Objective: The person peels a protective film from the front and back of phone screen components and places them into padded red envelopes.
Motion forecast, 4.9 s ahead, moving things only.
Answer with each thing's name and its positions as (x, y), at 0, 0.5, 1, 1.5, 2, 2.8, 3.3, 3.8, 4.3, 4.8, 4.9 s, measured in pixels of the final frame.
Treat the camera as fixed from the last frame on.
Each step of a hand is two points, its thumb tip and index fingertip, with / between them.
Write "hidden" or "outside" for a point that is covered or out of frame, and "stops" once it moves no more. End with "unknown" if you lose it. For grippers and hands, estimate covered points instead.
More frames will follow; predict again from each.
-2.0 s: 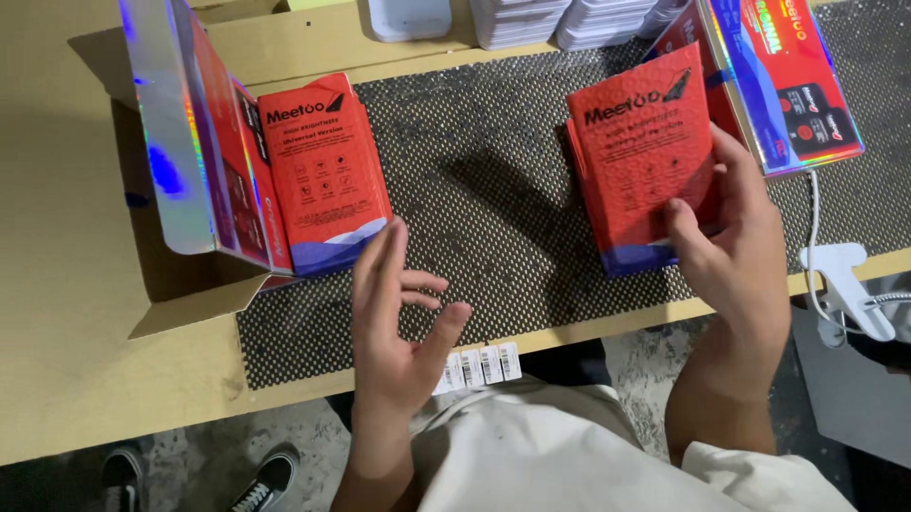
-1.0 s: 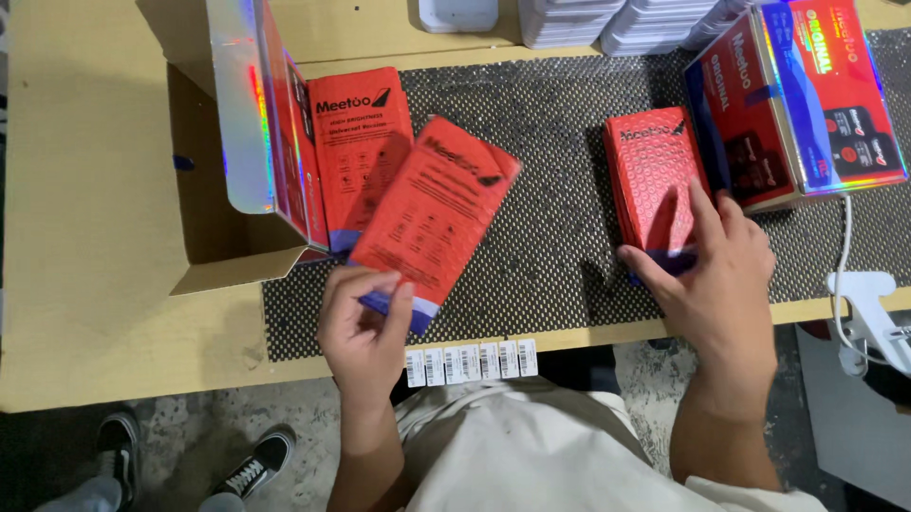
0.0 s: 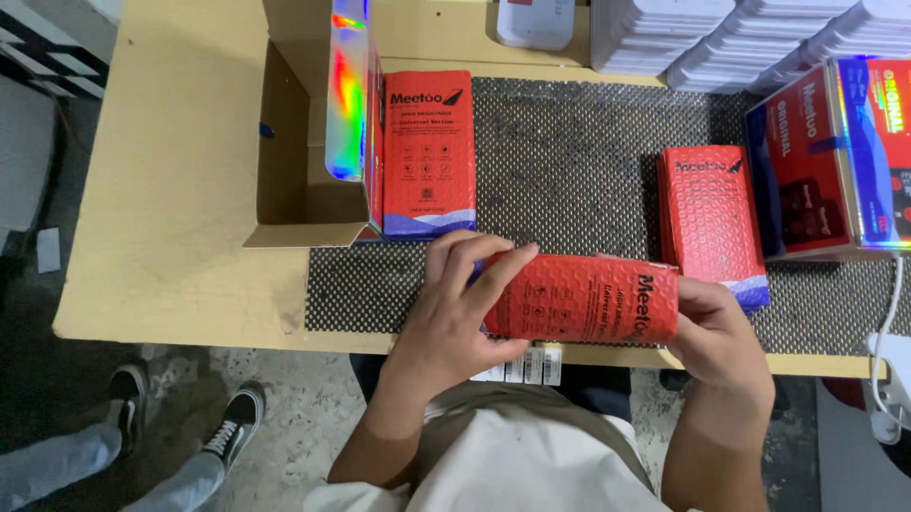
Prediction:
red padded envelope: (576, 299) (554, 284) (562, 287) (500, 279) stops
phone screen with flex cable: hidden (726, 276) (750, 231) (614, 322) (569, 250) (574, 209) (574, 207) (567, 205) (543, 200) (563, 208) (560, 205)
left hand: (528, 333)/(528, 251) (522, 344)/(501, 258) (529, 350)/(513, 291) (530, 354)/(586, 295) (553, 338)/(563, 245) (557, 316)/(564, 230) (558, 311)/(562, 227) (545, 301)/(555, 228) (530, 328)/(517, 197) (536, 318)/(532, 193) (537, 315)/(533, 190)
right hand: (648, 316)/(624, 297) (808, 276)/(803, 306) (836, 252)/(811, 225) (677, 267)/(685, 308) (627, 306)/(609, 255) (569, 302)/(566, 275) (568, 294)/(568, 275) (579, 307)/(575, 287) (550, 364)/(543, 365) stops

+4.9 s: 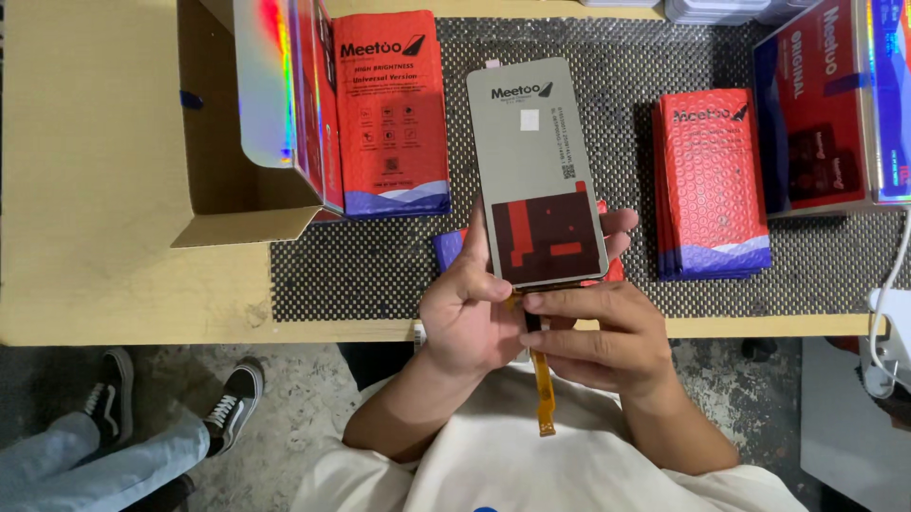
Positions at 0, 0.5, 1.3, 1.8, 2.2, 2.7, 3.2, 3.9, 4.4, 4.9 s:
phone screen with flex cable: (537, 172) (528, 163) (566, 222) (578, 200) (565, 218) (585, 255) (557, 193) (531, 156) (534, 162) (540, 169)
clear printed protective film: hidden hidden hidden (578, 200) (565, 218) (585, 255) (543, 268) (502, 395) (621, 362) (652, 338)
left hand: (513, 298)/(506, 154) (511, 281)/(522, 158) (571, 376)/(544, 233) (579, 305)/(537, 216) (540, 328)/(540, 309) (545, 349)/(544, 330) (547, 323)/(542, 287) (552, 293)/(536, 270) (548, 283)/(535, 260) (543, 285)/(508, 291)
right hand: (537, 348)/(526, 352) (554, 414)/(549, 405) (606, 286)/(642, 265) (585, 258)/(583, 222) (606, 262)/(600, 219) (677, 173)/(692, 169) (547, 339)/(552, 344) (520, 499)/(505, 507) (765, 439)/(748, 434) (804, 377)/(789, 378)

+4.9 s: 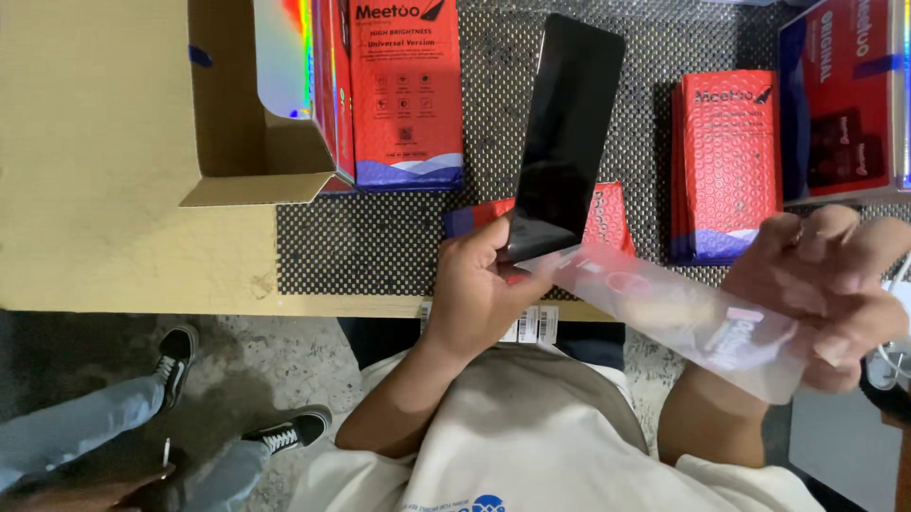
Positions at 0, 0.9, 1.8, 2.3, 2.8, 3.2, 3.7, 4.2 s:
phone screen with flex cable: (564, 139) (606, 170) (613, 174) (600, 179) (594, 164) (606, 182) (599, 164) (597, 164)
clear printed protective film: (672, 316) (628, 183) (647, 209) (602, 179) (594, 164) (606, 182) (599, 164) (597, 164)
left hand: (560, 261)/(524, 266) (561, 287)/(564, 252) (564, 292)/(569, 254) (558, 288)/(560, 253) (556, 285)/(551, 262) (556, 299)/(555, 275) (560, 293)/(557, 262) (561, 294)/(560, 269)
right hand: (832, 356)/(814, 357) (764, 98)/(766, 86) (790, 133)/(794, 134) (767, 88)/(803, 68) (601, 297)/(551, 274) (785, 134)/(776, 69) (568, 301)/(566, 241) (574, 271)/(573, 258)

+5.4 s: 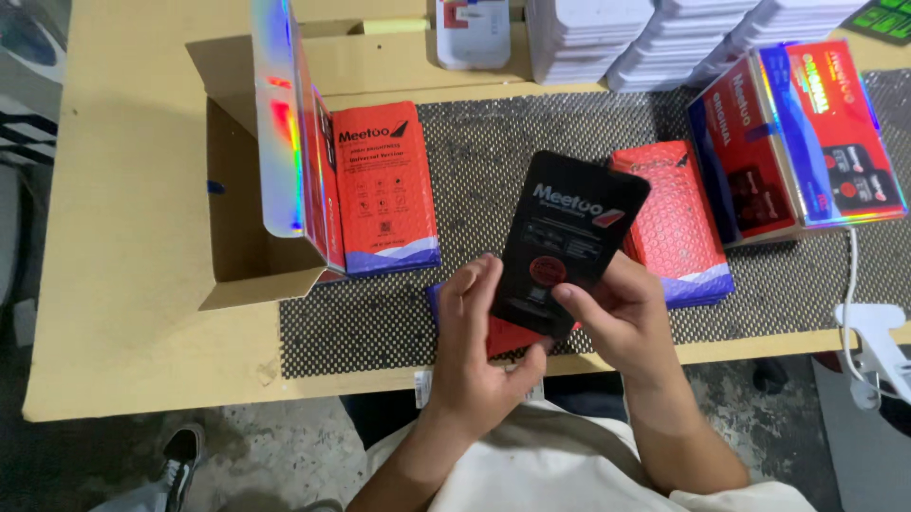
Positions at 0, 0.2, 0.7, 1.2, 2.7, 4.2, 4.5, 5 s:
red padded envelope: (505, 330) (505, 330) (505, 330) (505, 330) (505, 330) (546, 297) (554, 301) (562, 294)
phone screen with flex cable: (567, 242) (542, 244) (488, 251) (478, 283) (534, 292) (711, 236) (734, 222) (688, 211)
clear printed protective film: (567, 242) (542, 244) hidden hidden hidden (711, 236) (734, 222) (688, 211)
white barcode sticker: (531, 379) (531, 379) (531, 379) (531, 379) (520, 314) hidden hidden hidden
left hand: (538, 341)/(500, 266) (561, 343)/(522, 256) (538, 360)/(504, 272) (505, 387)/(495, 317) (547, 417)/(516, 297) (566, 340)/(541, 249) (570, 332)/(546, 267) (598, 343)/(549, 244)
right hand: (559, 289)/(553, 267) (536, 307)/(528, 269) (573, 354)/(572, 283) (572, 436)/(543, 392) (500, 325)/(610, 245) (691, 279)/(712, 242) (727, 274)/(744, 230) (653, 270)/(656, 233)

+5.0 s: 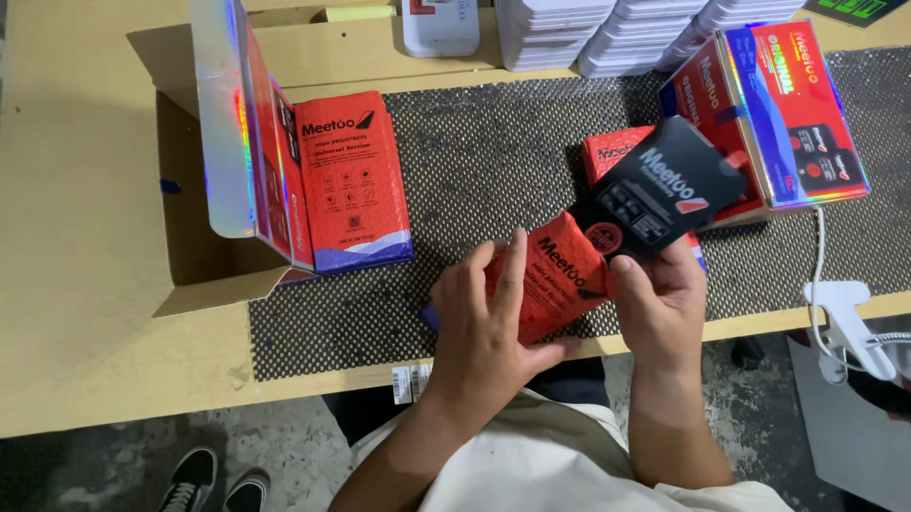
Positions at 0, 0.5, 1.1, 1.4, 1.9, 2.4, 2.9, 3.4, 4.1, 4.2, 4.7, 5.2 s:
red padded envelope: (534, 284) (543, 275) (641, 184) (664, 199) (638, 206) (612, 208) stops
red padded envelope: (352, 179) (352, 179) (352, 179) (352, 179) (394, 229) (504, 304) (497, 303) (504, 314) (453, 298) (453, 298) (417, 299) (417, 299)
phone screen with flex cable: hidden hidden hidden hidden hidden hidden hidden hidden (677, 260) (695, 254) (592, 315) (513, 266)
left hand: (573, 333)/(518, 235) (561, 312)/(487, 224) (448, 327)/(407, 245) (407, 312)/(372, 251) (374, 308)/(365, 292) (430, 349)/(418, 322) (479, 349)/(431, 263) (480, 357)/(443, 269) (447, 343)/(381, 293) (454, 346)/(393, 301) (462, 401)/(492, 291) (509, 371)/(488, 273)
right hand: (625, 257)/(628, 219) (591, 302)/(595, 238) (674, 240)/(691, 169) (658, 234)/(697, 177) (665, 236)/(677, 192) (622, 300)/(620, 255) (598, 280)/(591, 276) (567, 319)/(556, 324) (759, 263)/(743, 282) (774, 260)/(759, 282) (665, 257)/(666, 297) (596, 337)/(587, 248)

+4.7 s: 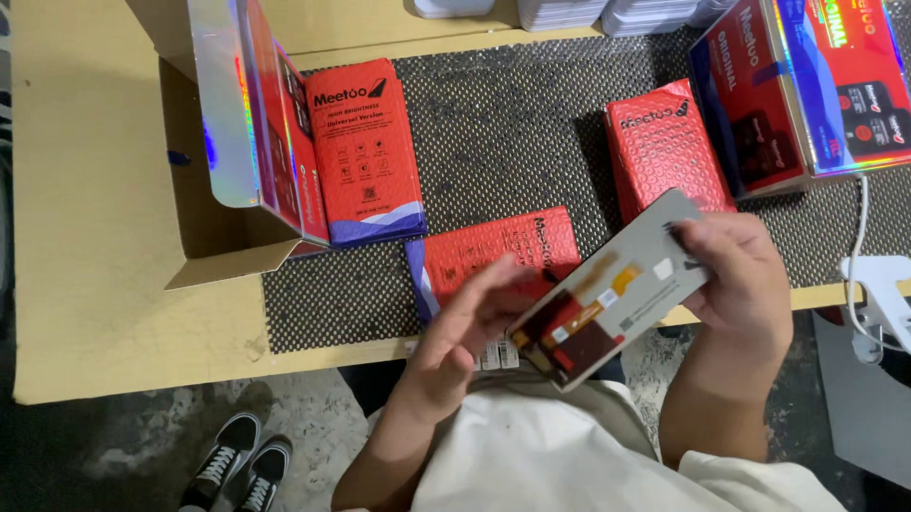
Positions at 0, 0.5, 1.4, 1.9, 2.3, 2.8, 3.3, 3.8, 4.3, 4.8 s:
phone screen with flex cable: (612, 289) (530, 237) (499, 189) (502, 189) (492, 188) (476, 180) (483, 190) (466, 190) (520, 223) (546, 200)
left hand: (476, 373)/(507, 263) (524, 345)/(504, 244) (500, 291)/(498, 216) (506, 281)/(480, 208) (483, 271)/(471, 204) (496, 292)/(451, 176) (483, 287)/(460, 183) (466, 281)/(462, 187) (549, 348)/(507, 235) (553, 314)/(499, 231)
right hand: (693, 227)/(692, 270) (618, 309)/(610, 216) (514, 282)/(508, 265) (508, 273)/(511, 250) (540, 304)/(536, 287) (505, 337)/(499, 348) (504, 337)/(494, 337) (511, 416)/(511, 414) (557, 279)/(572, 261) (547, 262)/(542, 235)

